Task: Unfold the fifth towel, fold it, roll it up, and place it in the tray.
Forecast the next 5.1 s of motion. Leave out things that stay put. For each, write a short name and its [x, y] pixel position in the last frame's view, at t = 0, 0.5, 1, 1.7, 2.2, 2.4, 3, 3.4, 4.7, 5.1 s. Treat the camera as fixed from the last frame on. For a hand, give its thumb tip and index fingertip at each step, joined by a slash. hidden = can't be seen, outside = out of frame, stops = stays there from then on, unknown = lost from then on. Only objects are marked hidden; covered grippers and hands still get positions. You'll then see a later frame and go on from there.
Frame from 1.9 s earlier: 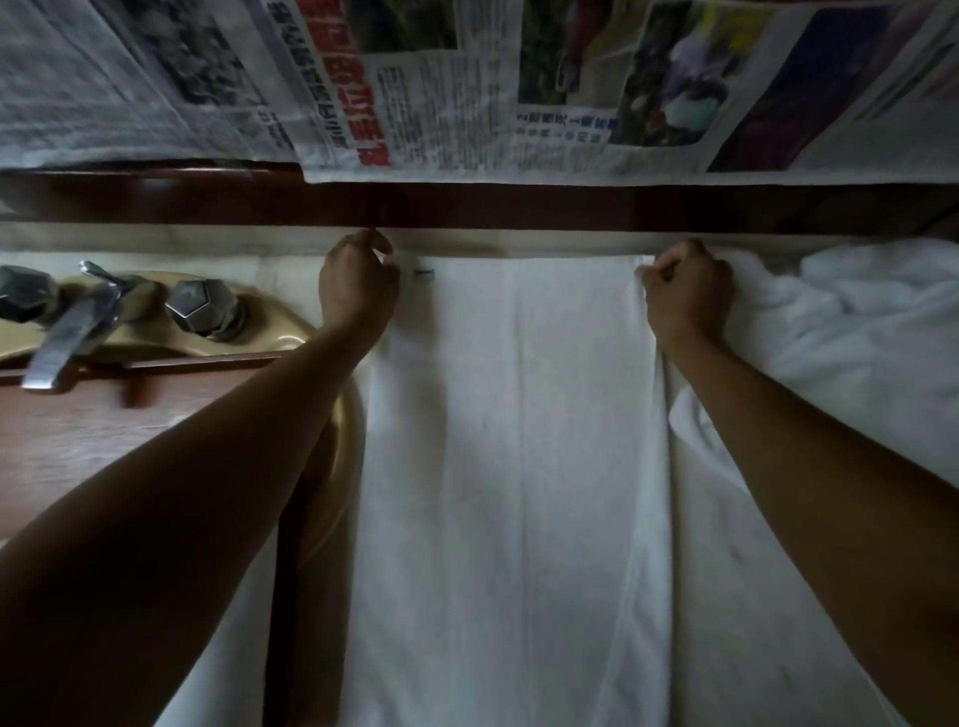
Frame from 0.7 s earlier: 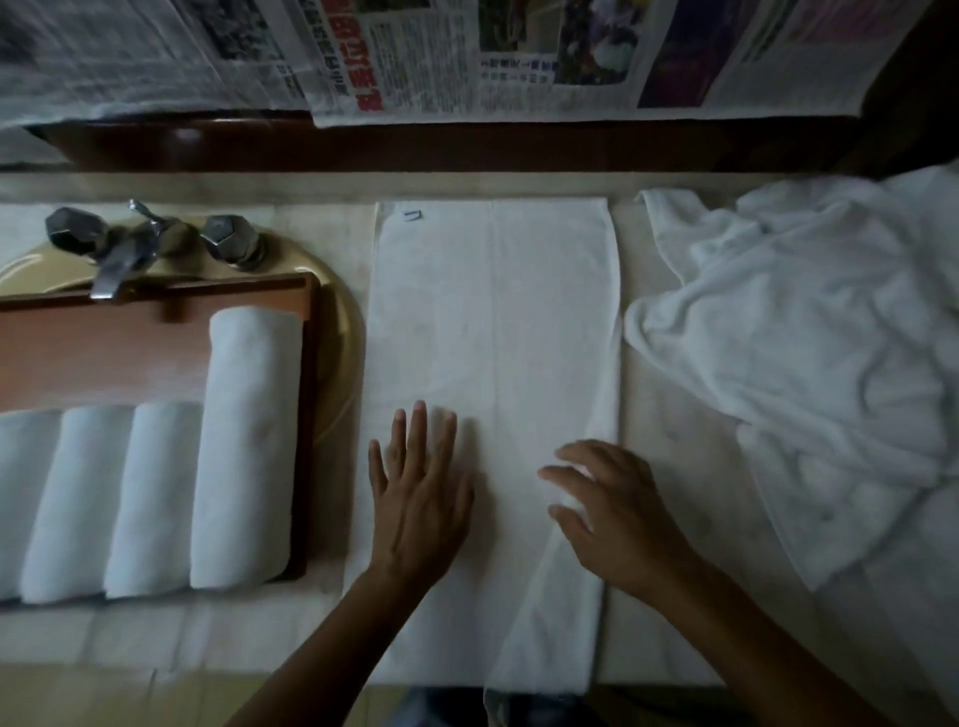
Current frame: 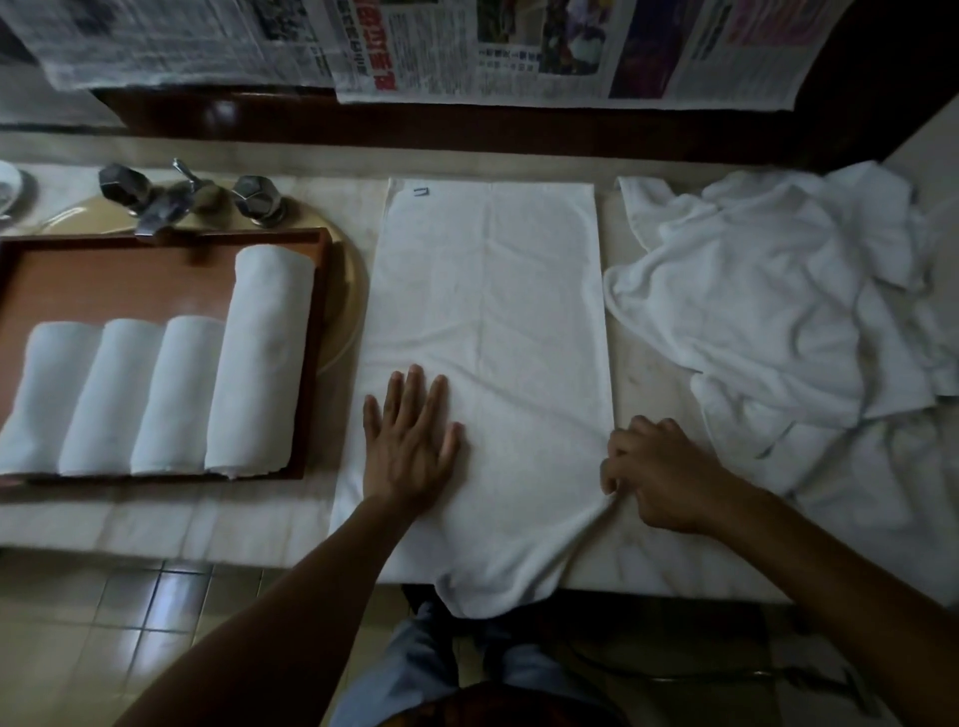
white hand towel: [482, 390] [476, 387] [480, 388] [477, 398] [484, 398] [483, 399] [487, 393] [490, 393] [490, 401] [495, 405]
left hand: [453, 426]/[436, 376] [455, 423]/[434, 374] [451, 423]/[435, 373] [451, 452]/[434, 396] [460, 371]/[446, 328] [430, 335]/[405, 300] [450, 248]/[433, 216] [433, 236]/[410, 204] [433, 474]/[420, 417] [439, 475]/[422, 420]
right hand: [641, 493]/[608, 489] [531, 602]/[507, 582] [592, 548]/[570, 530] [505, 467]/[529, 418] [517, 376]/[534, 336] [564, 336]/[590, 313] [528, 260]/[546, 229] [554, 237]/[570, 207] [527, 469]/[548, 420] [534, 464]/[550, 417]

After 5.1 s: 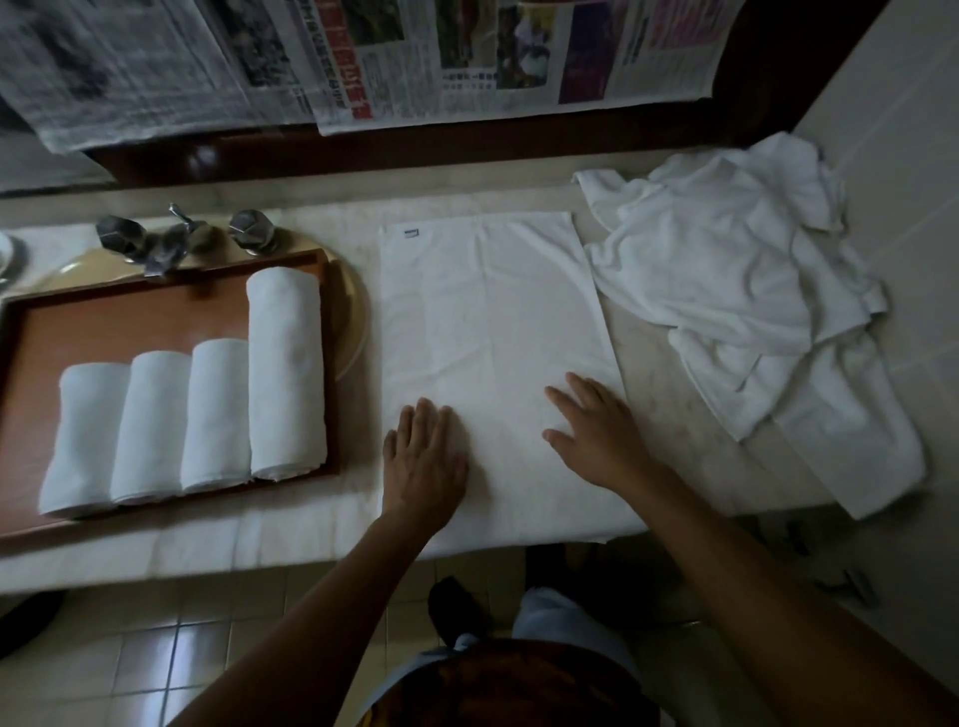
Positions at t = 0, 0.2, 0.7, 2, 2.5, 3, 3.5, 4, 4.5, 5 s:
white hand towel: [503, 382] [503, 380] [498, 379] [500, 375] [470, 376] [459, 377] [461, 373] [459, 377] [459, 383] [462, 366]
left hand: [464, 452]/[440, 406] [499, 428]/[474, 393] [620, 373]/[588, 338] [470, 340]/[482, 346] [428, 346]/[428, 358] [402, 367]/[399, 381] [404, 368]/[398, 380] [408, 392]/[404, 410] [408, 389]/[401, 403] [419, 399]/[419, 403]
right hand: [547, 428]/[553, 387] [570, 378]/[569, 354] [570, 225]/[573, 205] [451, 187]/[456, 186] [408, 224]/[416, 227] [407, 222]/[417, 224] [416, 244]/[414, 228] [416, 301]/[410, 270] stops

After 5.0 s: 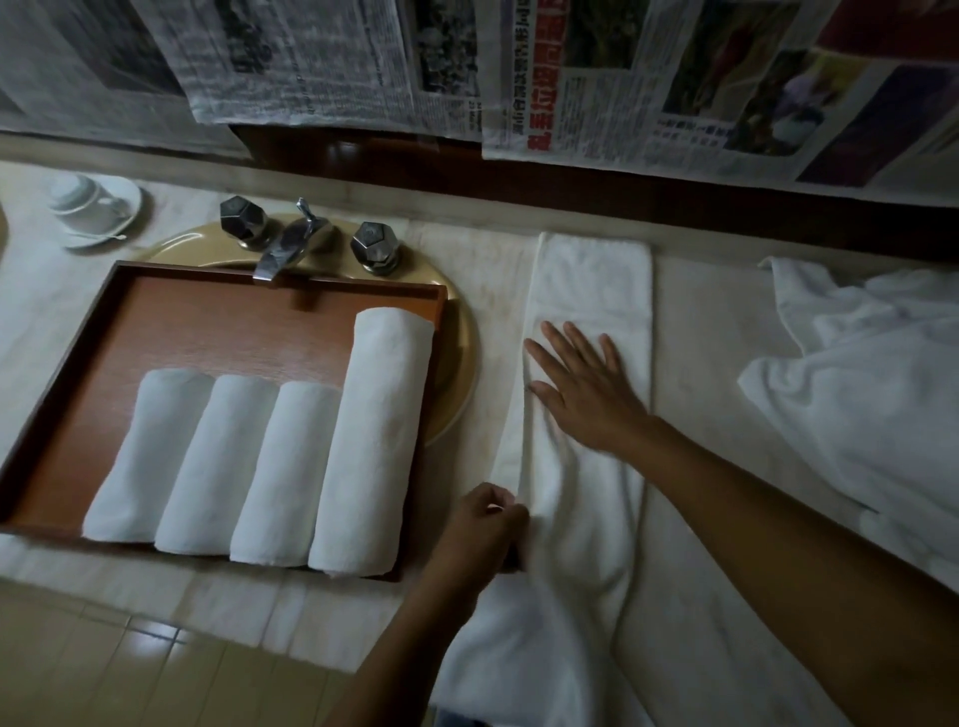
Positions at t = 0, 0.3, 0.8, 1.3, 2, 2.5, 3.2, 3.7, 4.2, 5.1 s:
white hand towel: [577, 480] [567, 471] [572, 473] [571, 483] [574, 483] [565, 497] [562, 498] [564, 511] [576, 515] [576, 510]
left hand: [518, 513]/[517, 519] [489, 509]/[482, 527] [497, 520]/[487, 525] [487, 585]/[478, 589] [493, 608]/[478, 614] [491, 629]/[476, 626] [492, 620]/[496, 574] [491, 631]/[494, 577] [489, 643]/[472, 648] [484, 638]/[476, 639]
right hand: [538, 381]/[534, 340] [537, 376]/[535, 334] [517, 450]/[516, 402] [524, 451]/[520, 402] [521, 510]/[513, 461] [525, 452]/[514, 407] [551, 672]/[577, 628] outside [631, 664]/[644, 678] [632, 648]/[645, 651]

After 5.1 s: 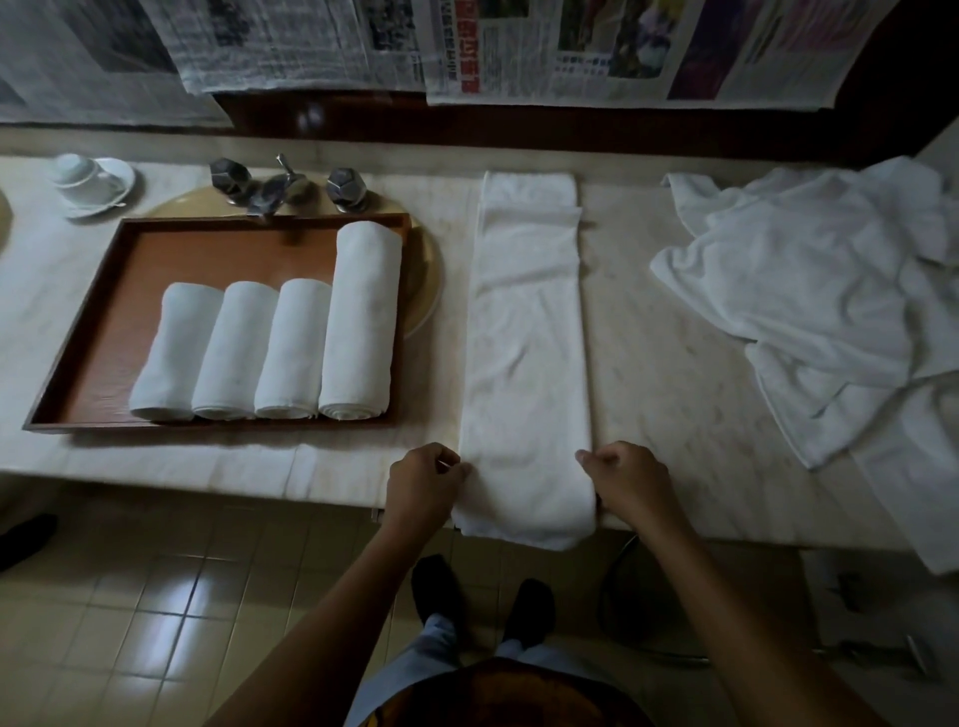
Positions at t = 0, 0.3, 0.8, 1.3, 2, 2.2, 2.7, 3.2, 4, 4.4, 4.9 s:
white hand towel: [526, 357] [526, 354] [525, 350] [526, 355] [531, 332] [533, 327] [531, 327] [530, 323] [533, 339] stops
left hand: [464, 461]/[459, 465] [456, 461]/[454, 463] [466, 459]/[458, 465] [467, 461]/[456, 465] [541, 434]/[532, 388] [545, 443]/[535, 394] [543, 440]/[541, 392] [494, 378]/[480, 339] [482, 516]/[497, 500] [457, 508]/[479, 503] [476, 475]/[477, 471]
right hand: [578, 451]/[590, 461] [581, 466]/[592, 471] [539, 458]/[535, 421] [491, 331]/[480, 303] [532, 341]/[530, 313] [517, 353]/[501, 325] [518, 291]/[520, 262] [565, 432]/[577, 396] [576, 528]/[560, 496] [579, 511]/[573, 505] [566, 482]/[576, 481]

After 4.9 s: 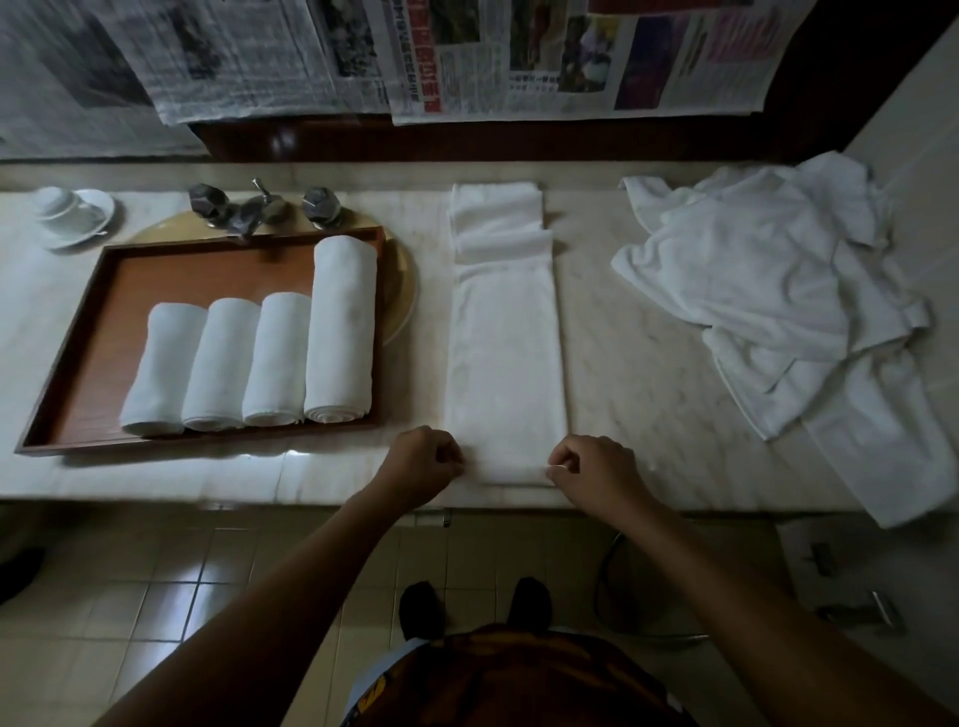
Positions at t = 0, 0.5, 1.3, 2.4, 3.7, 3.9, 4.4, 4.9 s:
left hand: [459, 467]/[459, 464] [447, 494]/[462, 486] [452, 473]/[451, 460] [456, 472]/[455, 464] [446, 510]/[474, 471] [450, 486]/[459, 493] [472, 499]/[475, 449] [455, 476]/[486, 423]
right hand: [543, 468]/[553, 466] [561, 491]/[539, 482] [550, 477]/[549, 458] [557, 483]/[542, 470] [555, 500]/[523, 478] [539, 487]/[530, 475] [540, 530]/[511, 471] [542, 474]/[513, 439]

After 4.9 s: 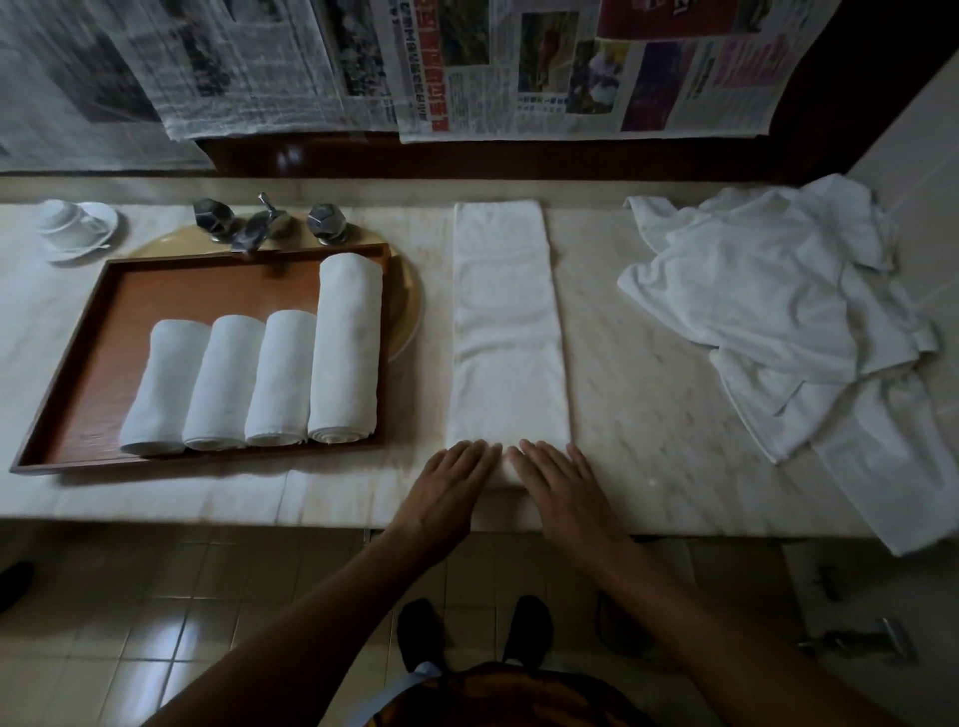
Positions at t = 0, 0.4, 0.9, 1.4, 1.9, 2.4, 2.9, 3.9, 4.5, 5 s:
white hand towel: [508, 352] [507, 382] [509, 374] [506, 361] [510, 392] [509, 384] [509, 374] [507, 400] [502, 419] [501, 421]
left hand: [460, 498]/[492, 444] [478, 525]/[483, 505] [485, 517]/[483, 467] [472, 488]/[492, 436] [474, 516]/[476, 511] [483, 484]/[473, 443] [475, 478]/[490, 424] [485, 523]/[498, 452] [480, 535]/[474, 474] [503, 523]/[500, 476]
right hand: [549, 497]/[520, 461] [561, 528]/[530, 499] [552, 557]/[520, 489] [551, 492]/[518, 438] [536, 505]/[522, 478] [552, 545]/[512, 474] [546, 500]/[514, 439] [554, 521]/[520, 457] [530, 514]/[504, 465] [523, 502]/[508, 457]

